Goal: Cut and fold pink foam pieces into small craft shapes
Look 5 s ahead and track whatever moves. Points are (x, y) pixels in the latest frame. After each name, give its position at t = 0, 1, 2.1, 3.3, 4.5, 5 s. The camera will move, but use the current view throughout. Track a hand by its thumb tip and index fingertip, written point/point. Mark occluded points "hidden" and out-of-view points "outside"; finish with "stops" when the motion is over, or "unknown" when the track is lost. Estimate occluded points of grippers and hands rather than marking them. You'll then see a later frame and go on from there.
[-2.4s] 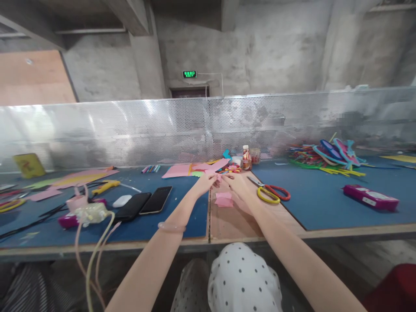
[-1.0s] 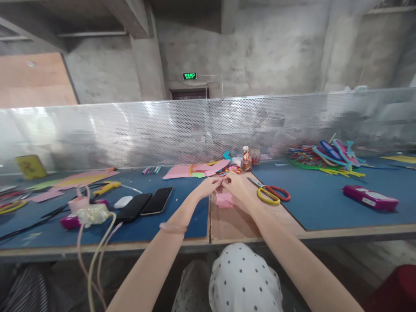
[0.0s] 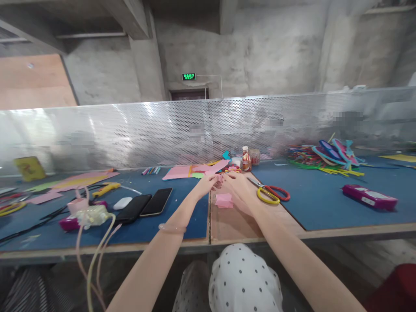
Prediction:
small folded pink piece: (218, 181) (219, 181) (218, 180) (218, 183) (199, 193) (199, 193)

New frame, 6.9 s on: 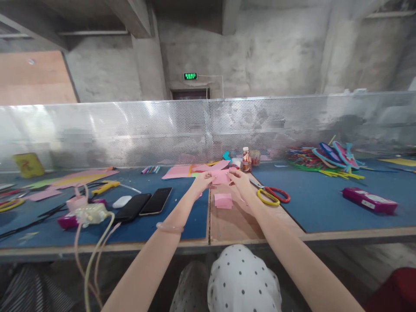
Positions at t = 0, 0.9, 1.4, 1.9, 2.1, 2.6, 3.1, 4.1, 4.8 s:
pink square sheet: (220, 178) (218, 182) (214, 179) (217, 182) (219, 187) (218, 185) stops
right hand: (230, 173)/(227, 171) (224, 180)/(216, 177) (219, 182)/(215, 179) (229, 175)/(222, 177) (222, 178)/(219, 180) (221, 178)/(219, 179) (219, 179)/(218, 178) (220, 178)/(220, 179) (224, 175)/(223, 178)

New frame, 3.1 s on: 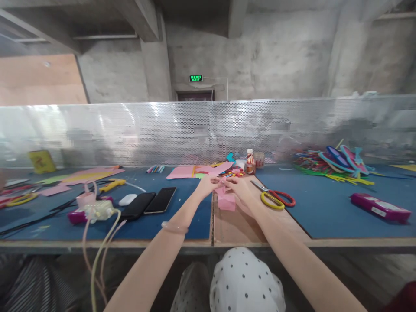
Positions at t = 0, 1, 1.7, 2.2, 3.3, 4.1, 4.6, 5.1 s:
pink square sheet: (222, 187) (221, 188) (221, 185) (221, 184) (222, 173) stops
left hand: (226, 184)/(223, 183) (226, 184)/(224, 182) (223, 180)/(221, 176) (223, 179)/(221, 175) (224, 172)/(224, 170) stops
right hand: (223, 181)/(221, 180) (224, 180)/(223, 181) (227, 177)/(226, 179) (227, 177)/(227, 179) (228, 171)/(228, 173) stops

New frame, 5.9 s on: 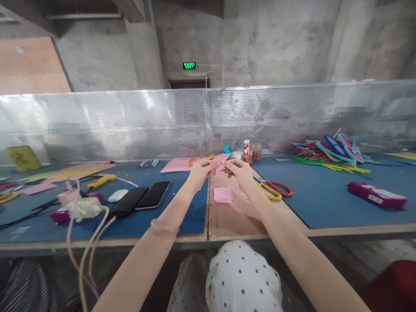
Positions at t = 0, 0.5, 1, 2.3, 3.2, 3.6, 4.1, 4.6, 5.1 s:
pink square sheet: (218, 165) (218, 165) (220, 165) (219, 163) (220, 172) (219, 175) stops
right hand: (224, 162)/(224, 165) (226, 162)/(225, 164) (228, 161)/(227, 165) (229, 161)/(226, 159) (226, 165)/(228, 173) (222, 168)/(227, 176) (220, 171)/(228, 179) (215, 177)/(224, 183) (215, 177)/(224, 183)

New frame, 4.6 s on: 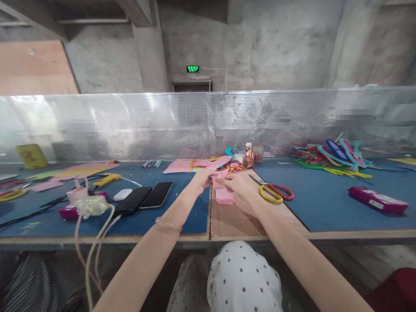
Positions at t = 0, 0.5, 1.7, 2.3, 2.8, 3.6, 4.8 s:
right hand: (217, 179)/(226, 185) (217, 179)/(226, 185) (216, 183)/(218, 188) (218, 178)/(222, 187) (221, 174)/(228, 182) (226, 170)/(231, 178) (222, 176)/(221, 180)

